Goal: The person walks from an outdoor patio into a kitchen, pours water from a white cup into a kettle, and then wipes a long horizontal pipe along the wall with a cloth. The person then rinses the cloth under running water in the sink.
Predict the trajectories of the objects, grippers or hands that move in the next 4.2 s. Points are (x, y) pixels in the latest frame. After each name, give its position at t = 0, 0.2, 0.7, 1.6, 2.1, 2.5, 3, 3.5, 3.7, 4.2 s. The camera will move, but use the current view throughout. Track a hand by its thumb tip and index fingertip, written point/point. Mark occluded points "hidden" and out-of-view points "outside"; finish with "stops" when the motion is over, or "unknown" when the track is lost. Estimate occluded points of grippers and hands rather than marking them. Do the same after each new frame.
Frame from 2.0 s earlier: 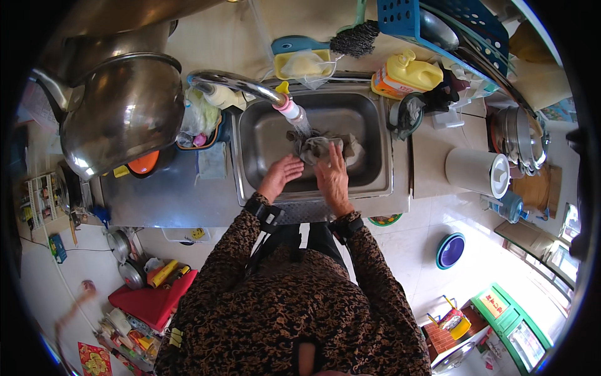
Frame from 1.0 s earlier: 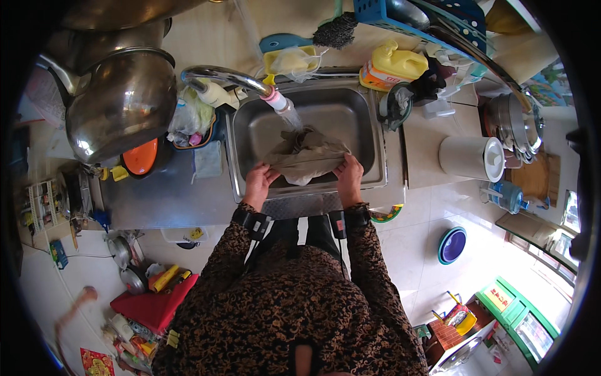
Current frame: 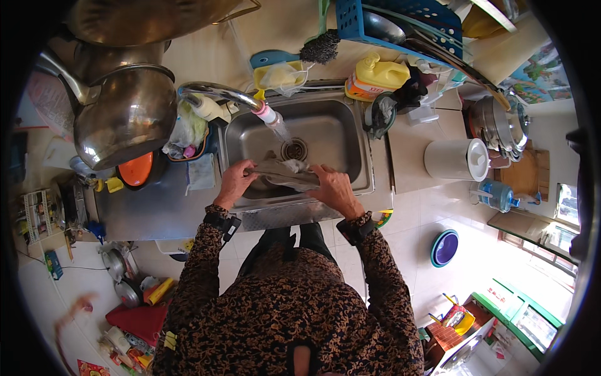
grey-brown cloth: (284, 174) (283, 165) (284, 146) (292, 150) (281, 153) (290, 163) (265, 162) (265, 160) (280, 162) (286, 152)
left hand: (256, 174)/(250, 169) (243, 160)/(235, 159) (230, 171)/(219, 170) (260, 132)/(256, 127) (257, 151)/(259, 151) (258, 167)/(257, 168) (254, 160)/(267, 160) (278, 160)/(278, 153) (274, 156)/(275, 149) (256, 136)/(257, 134)
right hand: (314, 186)/(317, 178) (332, 162)/(333, 156) (355, 162)/(359, 153) (317, 128)/(334, 118) (303, 148)/(304, 152) (315, 153)/(331, 143) (262, 164)/(266, 161) (268, 151)/(272, 145) (292, 136)/(296, 137) (315, 135)/(315, 135)

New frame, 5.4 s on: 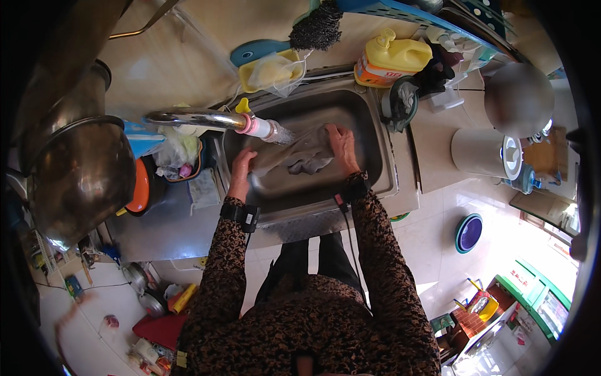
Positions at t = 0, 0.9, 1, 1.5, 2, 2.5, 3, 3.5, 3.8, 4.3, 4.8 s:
grey-brown cloth: (296, 153) (265, 160) (273, 165) (281, 160) (284, 158) (290, 157) (282, 162) (290, 150) (292, 164) (290, 172) (286, 167)
left hand: (253, 154)/(253, 148) (272, 155)/(278, 150) (267, 150)/(275, 148) (270, 146)/(277, 144) (269, 147)/(276, 149) (273, 147)/(279, 144) (266, 148)/(275, 147) (257, 132)/(267, 130) (273, 144)/(280, 138) (299, 182)/(293, 170) (291, 158)/(287, 152)
right hand: (327, 130)/(325, 134) (255, 167)/(266, 159) (272, 149)/(281, 145) (282, 142)/(289, 135) (285, 151)/(289, 140) (288, 135)/(289, 133) (280, 142)/(288, 135) (317, 133)/(303, 138) (284, 174)/(289, 151) (294, 147)/(280, 153) (280, 160)/(281, 152)

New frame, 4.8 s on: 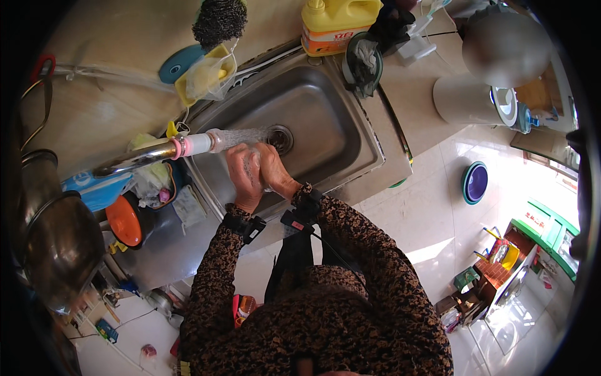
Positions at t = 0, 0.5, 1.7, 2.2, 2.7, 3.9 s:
grey-brown cloth: (256, 166) (257, 161) (275, 145) (287, 170) (252, 147) (279, 145)
left hand: (255, 157)/(251, 151) (250, 148)/(255, 154) (248, 156)/(244, 153) (271, 167)/(268, 163) (205, 175)/(190, 171) (257, 155)/(271, 162)
right hand: (249, 159)/(249, 151) (255, 161)/(255, 155) (312, 114)/(304, 120) (305, 172)/(292, 160) (311, 86)/(310, 72) (282, 146)/(287, 137)

